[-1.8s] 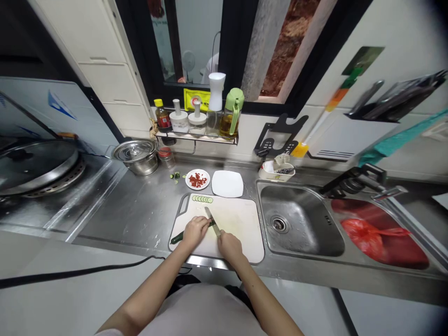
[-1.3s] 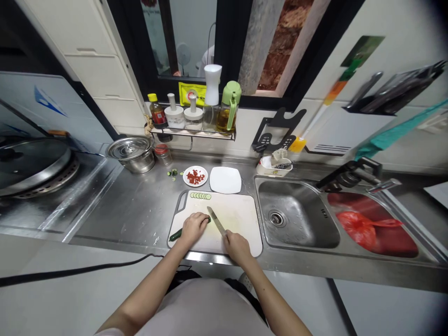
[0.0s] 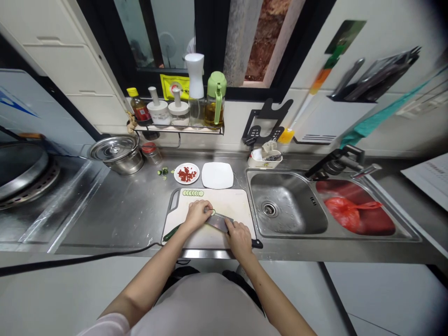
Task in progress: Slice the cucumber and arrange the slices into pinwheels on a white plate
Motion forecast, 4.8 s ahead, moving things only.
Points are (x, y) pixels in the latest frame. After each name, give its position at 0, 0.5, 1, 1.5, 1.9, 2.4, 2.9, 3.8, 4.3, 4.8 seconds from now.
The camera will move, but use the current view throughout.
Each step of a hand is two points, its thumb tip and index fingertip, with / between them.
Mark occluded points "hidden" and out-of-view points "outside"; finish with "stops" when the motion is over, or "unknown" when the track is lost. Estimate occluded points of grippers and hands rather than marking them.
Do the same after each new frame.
kitchen knife with black handle: (227, 227) (229, 225) (230, 224) (229, 223) (228, 220) (224, 220) (225, 217) stops
dark green cucumber: (179, 228) (179, 228) (179, 228) (179, 228) (184, 223) (183, 224) (183, 226) (161, 196) (161, 195) (162, 201)
round cucumber slice: (212, 212) (203, 194) stops
left hand: (212, 211)/(212, 210) (202, 193)/(202, 194) (202, 191)/(201, 193) (202, 191)/(201, 193) (201, 212)/(199, 207) (194, 225)/(196, 215) (190, 225)/(195, 216) (169, 194)/(164, 189) (170, 192)/(164, 187) (199, 195)/(199, 189)
right hand: (227, 232)/(226, 220) (235, 234)/(234, 223) (236, 232)/(234, 223) (236, 231)/(234, 221) (234, 229)/(232, 221) (232, 226)/(232, 229) stops

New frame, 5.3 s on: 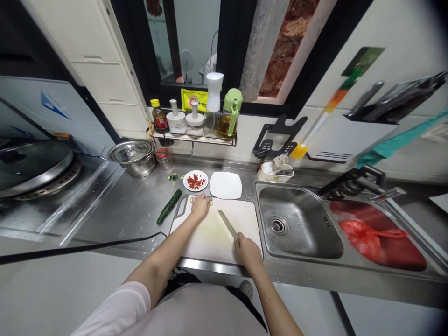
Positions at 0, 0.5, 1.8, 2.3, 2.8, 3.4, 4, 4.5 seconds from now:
kitchen knife with black handle: (231, 229) (232, 230) (222, 237) (222, 235) (221, 234) (220, 234) (221, 234) (223, 237)
round cucumber slice: (210, 202) (208, 209) (208, 218) stops
left hand: (210, 202)/(212, 200) (206, 208)/(207, 205) (206, 219)/(206, 215) stops
right hand: (238, 239)/(238, 240) (238, 239)/(238, 240) (232, 247)/(230, 247) (232, 246)/(228, 245) (231, 246)/(228, 244) (231, 246)/(229, 246) (231, 245)/(227, 243) (233, 250)/(231, 249)

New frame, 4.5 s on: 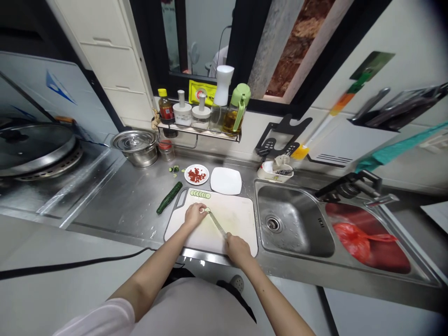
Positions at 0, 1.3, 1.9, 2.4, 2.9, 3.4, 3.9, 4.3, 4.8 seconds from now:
kitchen knife with black handle: (221, 230) (226, 232) (231, 225) stops
round cucumber slice: (207, 210) (207, 211) (209, 212) (191, 199) stops
round cucumber slice: hidden hidden hidden (208, 195) (208, 195) (208, 195) (208, 196) (209, 205) (204, 210)
left hand: (206, 212)/(205, 208) (207, 211)/(205, 208) (207, 211)/(207, 209) (188, 199)/(189, 198) (188, 198)/(189, 198) (201, 197)/(202, 194) (207, 197)/(209, 194) (206, 204)/(208, 202) (202, 209)/(202, 207)
right hand: (230, 242)/(228, 241) (231, 242)/(231, 242) (236, 234)/(236, 235) stops

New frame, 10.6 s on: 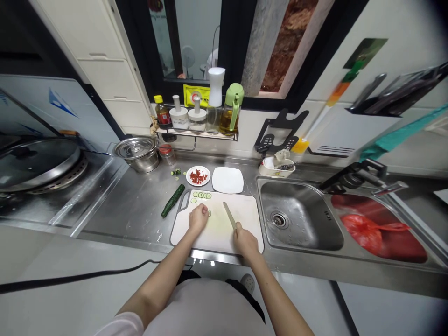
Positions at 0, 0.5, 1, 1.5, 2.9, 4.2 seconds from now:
kitchen knife with black handle: (232, 219) (232, 219) (232, 219) (232, 218) (225, 222) (219, 223)
round cucumber slice: (209, 213) (192, 199) (194, 202) hidden hidden hidden
round cucumber slice: (209, 196) (209, 196) (209, 196) (209, 196) (209, 208) (209, 209)
left hand: (207, 212)/(207, 211) (192, 201)/(192, 200) (190, 201)/(192, 201) (196, 199)/(197, 197) (204, 205)/(207, 205) (205, 205)/(207, 207)
right hand: (238, 231)/(236, 229) (237, 231)/(236, 229) (238, 231)/(236, 229) (238, 231)/(236, 229) (234, 232)/(232, 232) (230, 234)/(225, 230)

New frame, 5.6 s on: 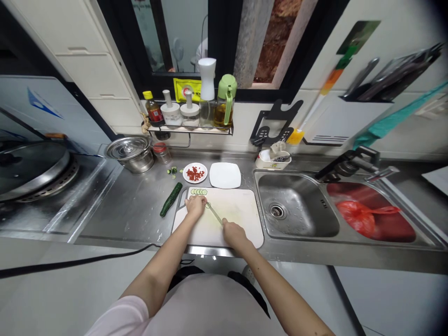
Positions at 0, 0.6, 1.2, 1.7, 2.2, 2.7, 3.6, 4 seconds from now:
kitchen knife with black handle: (218, 218) (220, 221) (226, 222) (230, 219) stops
round cucumber slice: (208, 205) (208, 205) (208, 206) (208, 208) (191, 202) (193, 202) hidden hidden
left hand: (204, 201)/(207, 203) (204, 201)/(206, 202) (207, 204)/(206, 203) (204, 207)/(206, 207) (188, 204)/(190, 202) (188, 203)/(191, 202) (203, 194)/(203, 189) (202, 193)/(204, 191)
right hand: (229, 228)/(224, 224) (231, 232)/(227, 230) (233, 232)/(233, 232) stops

